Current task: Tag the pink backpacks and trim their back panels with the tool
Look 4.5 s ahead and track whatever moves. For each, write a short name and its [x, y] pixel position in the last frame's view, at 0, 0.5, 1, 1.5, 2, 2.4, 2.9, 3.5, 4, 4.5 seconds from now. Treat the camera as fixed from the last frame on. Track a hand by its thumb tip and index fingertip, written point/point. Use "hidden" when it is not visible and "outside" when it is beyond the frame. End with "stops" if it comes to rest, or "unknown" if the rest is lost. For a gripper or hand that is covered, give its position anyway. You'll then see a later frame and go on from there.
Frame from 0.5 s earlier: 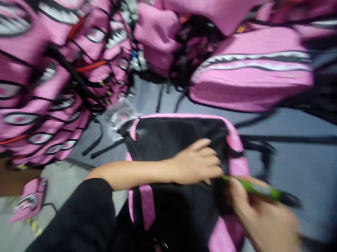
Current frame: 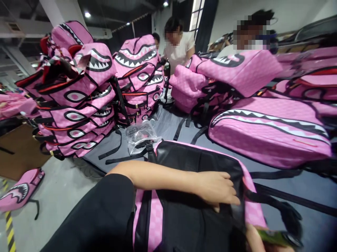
pink shark backpack with black back panel: [195, 200] outside outside outside outside outside [184, 245] stops
green pen-shaped trimming tool: outside outside outside outside [201, 242] [190, 234] [191, 235] [187, 231] [190, 235] [188, 233]
left hand: [220, 209]/[230, 203] outside/[233, 239] [175, 210]/[188, 184] [174, 228]/[203, 197] [179, 209]/[196, 188] [178, 204]/[194, 186] [178, 205]/[194, 187] [181, 209]/[196, 188] [178, 206]/[195, 188] [177, 204]/[194, 187]

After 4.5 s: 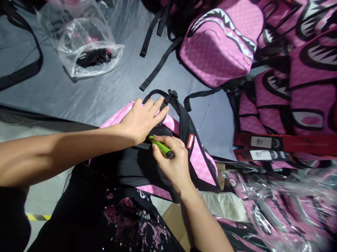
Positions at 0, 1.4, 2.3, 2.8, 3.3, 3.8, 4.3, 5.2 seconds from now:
pink shark backpack with black back panel: [154, 153] [170, 163] [161, 156] [159, 156] [158, 156] [157, 155] [155, 159] [130, 116]
green pen-shaped trimming tool: [162, 147] [145, 145] [143, 142] [148, 144] [144, 144] [146, 143] [143, 140] hidden
left hand: [149, 127]/[168, 108] [126, 125]/[157, 104] [126, 123]/[154, 104] [128, 124]/[155, 103] [126, 122]/[153, 104] [127, 121]/[153, 104] [124, 121]/[153, 104] [135, 114]/[147, 103]
right hand: [156, 145]/[154, 142] [139, 145]/[139, 142] [138, 144]/[136, 140] [139, 144]/[135, 140] [138, 142]/[136, 139] [137, 142]/[134, 139] [138, 140]/[136, 139] [76, 50]/[69, 44]

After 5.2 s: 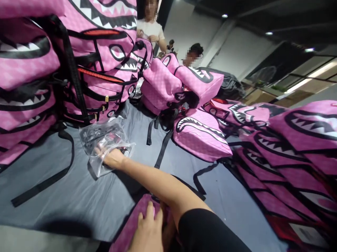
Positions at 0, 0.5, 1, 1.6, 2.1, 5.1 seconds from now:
pink shark backpack with black back panel: [153, 228] [162, 235] [164, 240] outside outside [217, 130]
green pen-shaped trimming tool: hidden hidden hidden hidden [225, 232] outside
left hand: [158, 225]/[168, 206] [150, 227]/[165, 212] [149, 226]/[166, 209] outside/[172, 214] [148, 245]/[171, 210] [215, 149]/[222, 145]
right hand: [102, 154]/[96, 149] [102, 151]/[99, 147] [106, 154]/[104, 156] [116, 156]/[116, 158] [205, 236]/[202, 221] outside

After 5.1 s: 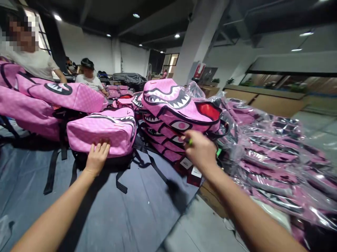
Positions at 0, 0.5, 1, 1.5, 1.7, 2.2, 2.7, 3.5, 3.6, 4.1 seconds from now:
pink shark backpack with black back panel: [178, 106] [196, 90] outside outside outside outside outside outside outside outside
green pen-shaped trimming tool: [190, 142] [312, 70] outside outside outside outside [151, 247] [143, 236] stops
left hand: [105, 153]/[111, 145] [122, 183]/[118, 169] outside outside outside [110, 219]/[105, 211] [121, 248]/[113, 222] outside/[112, 244] stops
right hand: [181, 146]/[178, 136] [281, 77]/[260, 87] outside outside outside outside [137, 240]/[138, 242] [128, 236]/[131, 242] stops

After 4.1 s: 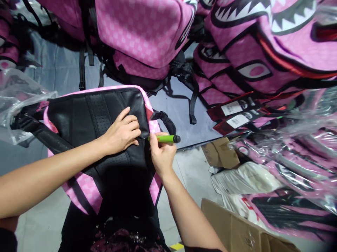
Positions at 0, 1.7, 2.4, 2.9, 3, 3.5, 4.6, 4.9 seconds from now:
pink shark backpack with black back panel: [105, 147] [99, 199] [125, 208] [117, 204] [112, 200] [106, 189] [102, 184] [102, 183]
green pen-shaped trimming tool: [164, 139] [188, 207] [111, 223] [118, 185] [117, 181] [121, 172] [114, 171] [114, 170]
left hand: [141, 140]/[135, 136] [138, 226]/[115, 189] [89, 157]/[91, 129] [99, 169]/[105, 129] [100, 163]/[104, 127] [110, 153]/[125, 127] [103, 149]/[116, 124] [103, 149]/[117, 124]
right hand: [151, 134]/[150, 138] [143, 198]/[138, 180] [93, 210]/[79, 207] [105, 187]/[102, 180] [107, 185]/[102, 178] [114, 175]/[107, 171] [106, 171]/[102, 167] [106, 170]/[103, 166]

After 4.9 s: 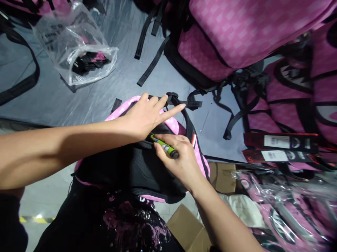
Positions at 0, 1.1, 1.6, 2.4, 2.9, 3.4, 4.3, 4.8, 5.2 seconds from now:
pink shark backpack with black back panel: [143, 153] [157, 167] [163, 173] [152, 164] [148, 162] [146, 160] [136, 167] [122, 164] [109, 135]
green pen-shaped trimming tool: [165, 146] [157, 151] [153, 153] [129, 146] [133, 145] [133, 145] [121, 149] [156, 114] hidden
left hand: [154, 123]/[182, 105] [132, 139]/[163, 99] [121, 131]/[153, 102] [113, 125]/[141, 96] [114, 124]/[141, 96] [115, 124]/[141, 96] [102, 125]/[123, 100] [102, 125]/[124, 98] [104, 121]/[121, 92]
right hand: [156, 143]/[153, 139] [149, 146]/[146, 142] [146, 152]/[144, 146] [124, 146]/[120, 138] [124, 144]/[120, 136] [127, 142]/[122, 135] [112, 147]/[107, 139] [122, 101]/[110, 96] [87, 65]/[80, 66]

